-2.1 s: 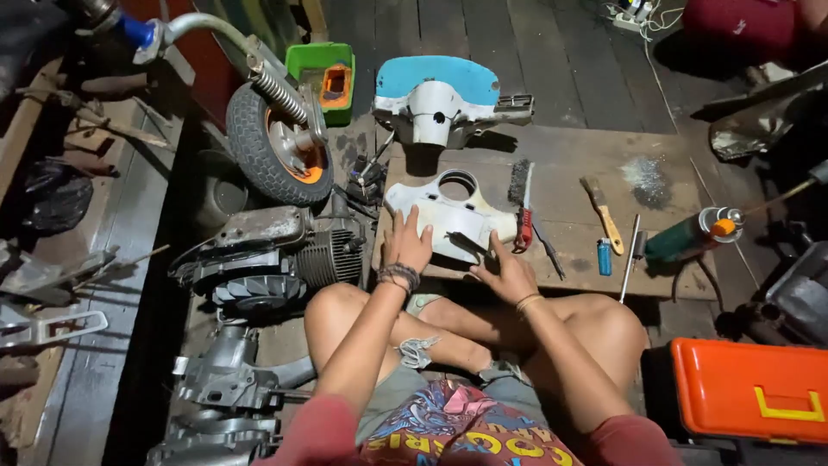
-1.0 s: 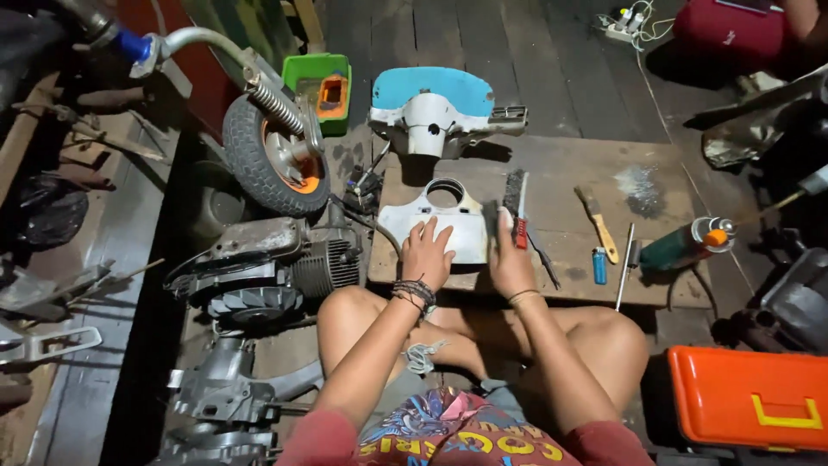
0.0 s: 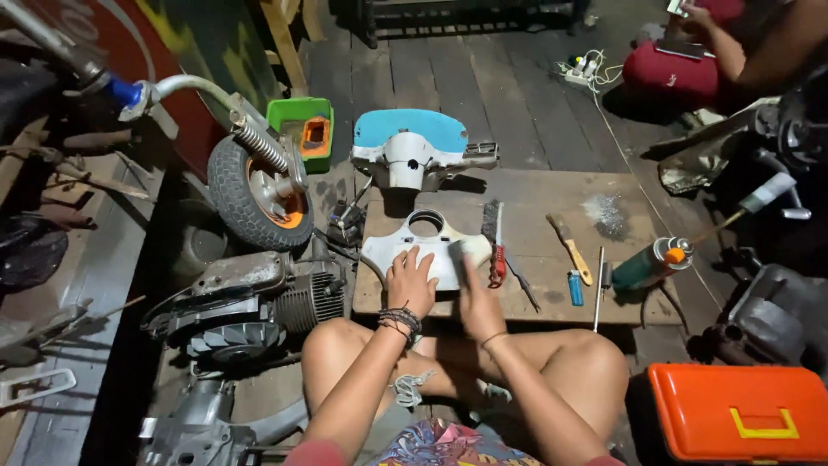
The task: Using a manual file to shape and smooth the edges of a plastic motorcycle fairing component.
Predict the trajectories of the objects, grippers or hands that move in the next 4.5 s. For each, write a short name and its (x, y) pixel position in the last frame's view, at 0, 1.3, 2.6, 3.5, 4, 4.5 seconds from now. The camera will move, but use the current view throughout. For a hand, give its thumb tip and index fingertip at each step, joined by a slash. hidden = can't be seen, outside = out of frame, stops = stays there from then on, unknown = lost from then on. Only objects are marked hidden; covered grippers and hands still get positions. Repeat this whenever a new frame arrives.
black comb brush with thin tail: (462, 268) (443, 280) (441, 285) (441, 273) (472, 258) (454, 272)
right hand: (463, 291)/(463, 256) (450, 310)/(449, 267) (450, 308)/(443, 274) (451, 296)/(448, 271) (473, 281)/(475, 262) (461, 294)/(461, 276)

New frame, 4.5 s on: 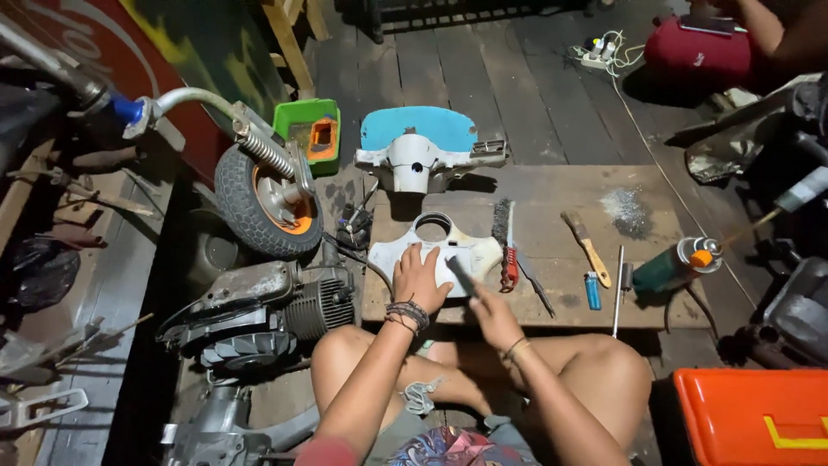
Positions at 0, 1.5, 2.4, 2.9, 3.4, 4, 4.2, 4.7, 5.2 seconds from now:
black comb brush with thin tail: (463, 278) (487, 275) (493, 251) (491, 270) (470, 280) (467, 288) (494, 282) (487, 300) (465, 295)
right hand: (471, 302)/(471, 282) (486, 299)/(494, 286) (494, 279)/(493, 265) (491, 294)/(498, 277) (476, 306)/(479, 290) (473, 315)/(480, 300) (492, 306)/(497, 288) (490, 326)/(493, 314) (476, 326)/(476, 308)

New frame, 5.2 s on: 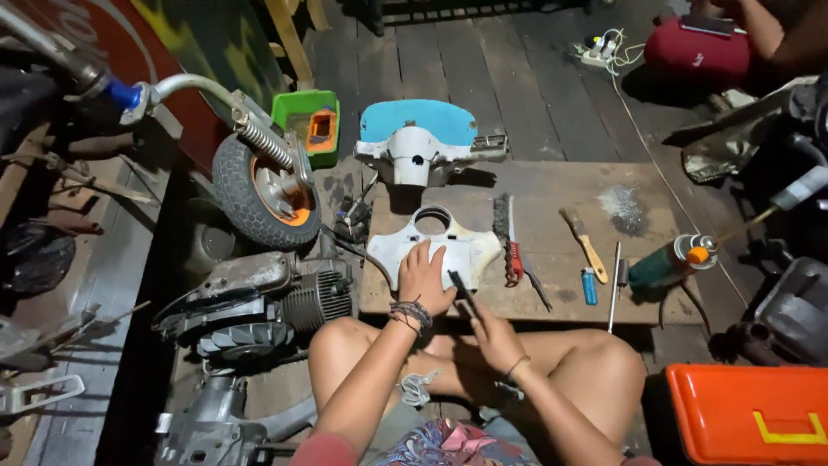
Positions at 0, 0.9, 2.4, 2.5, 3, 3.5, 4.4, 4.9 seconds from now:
black comb brush with thin tail: (463, 293) (466, 266) (457, 281) (481, 271) (464, 268) (496, 252) (489, 285) (478, 281)
right hand: (474, 323)/(474, 306) (472, 289)/(472, 271) (473, 308)/(466, 282) (489, 292)/(488, 276) (477, 292)/(473, 269) (503, 278)/(501, 254) (496, 308)/(501, 294) (489, 307)/(491, 294)

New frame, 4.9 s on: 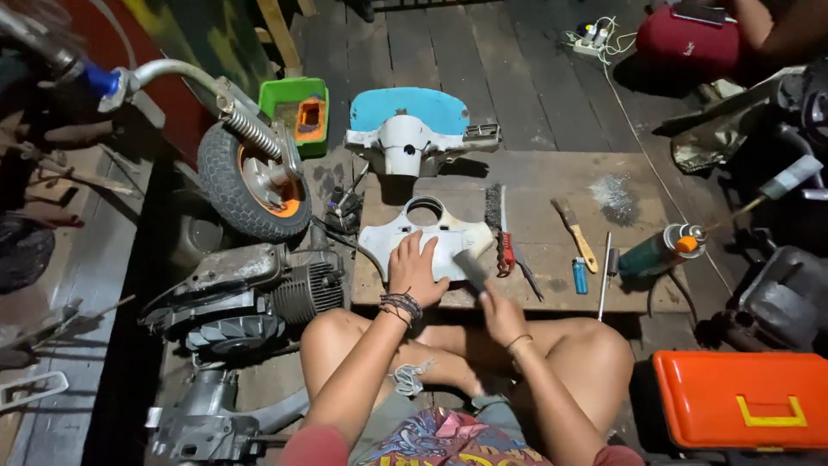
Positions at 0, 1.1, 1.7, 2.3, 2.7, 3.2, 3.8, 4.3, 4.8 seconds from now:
black comb brush with thin tail: (472, 272) (467, 261) (479, 256) (489, 253) (477, 257) (479, 257) (468, 264) (465, 262) (490, 252)
right hand: (483, 298)/(486, 285) (481, 290)/(477, 267) (489, 282)/(487, 263) (498, 280)/(496, 263) (487, 282)/(485, 268) (491, 282)/(489, 269) (483, 287)/(482, 273) (476, 286)/(473, 269) (497, 275)/(494, 256)

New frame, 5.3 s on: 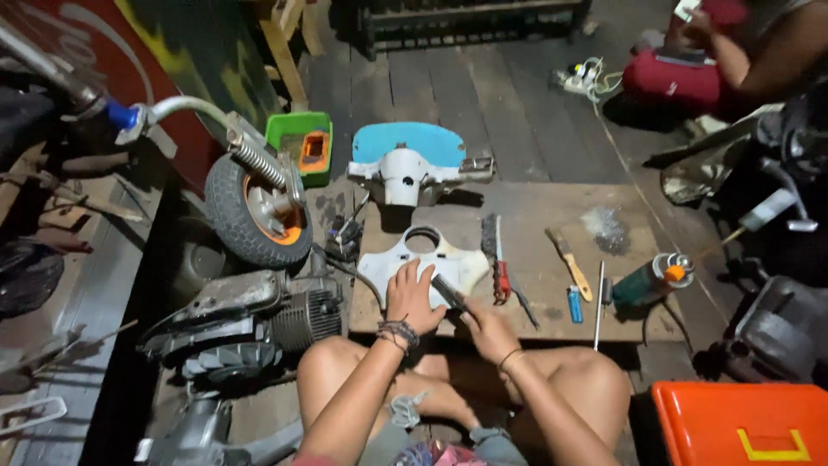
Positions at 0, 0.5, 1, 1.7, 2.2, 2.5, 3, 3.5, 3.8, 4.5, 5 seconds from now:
black comb brush with thin tail: (450, 295) (479, 274) (457, 293) (485, 279) (457, 299) (466, 303) (480, 298) (474, 298) (467, 292) (490, 273) (466, 282)
right hand: (466, 318)/(463, 303) (481, 301)/(482, 285) (472, 316)/(471, 305) (491, 302)/(489, 286) (472, 325)/(470, 309) (480, 333)/(480, 314) (487, 324)/(485, 310) (477, 326)/(483, 315) (473, 318)/(477, 306) (495, 299)/(500, 284) (477, 309)/(476, 295)

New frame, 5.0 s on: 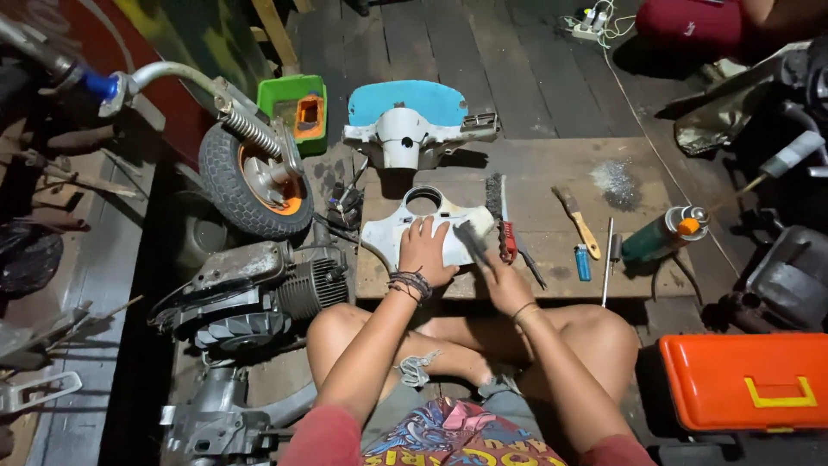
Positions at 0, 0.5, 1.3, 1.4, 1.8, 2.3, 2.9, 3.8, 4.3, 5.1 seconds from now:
black comb brush with thin tail: (474, 245) (494, 229) (484, 240) (490, 237) (520, 221) (540, 218) stops
red-handled wire brush: (502, 217) (502, 217) (502, 217) (502, 217) (502, 217) (502, 217) (503, 214) (491, 237) (482, 226) (487, 268)
right hand: (485, 271)/(484, 257) (501, 259)/(500, 238) (493, 264)/(490, 245) (501, 261)/(497, 239) (527, 252)/(529, 234) (511, 244)/(528, 234) (505, 227)/(527, 231) (501, 272)/(515, 241) (486, 257)/(492, 225) (492, 312)/(499, 277)

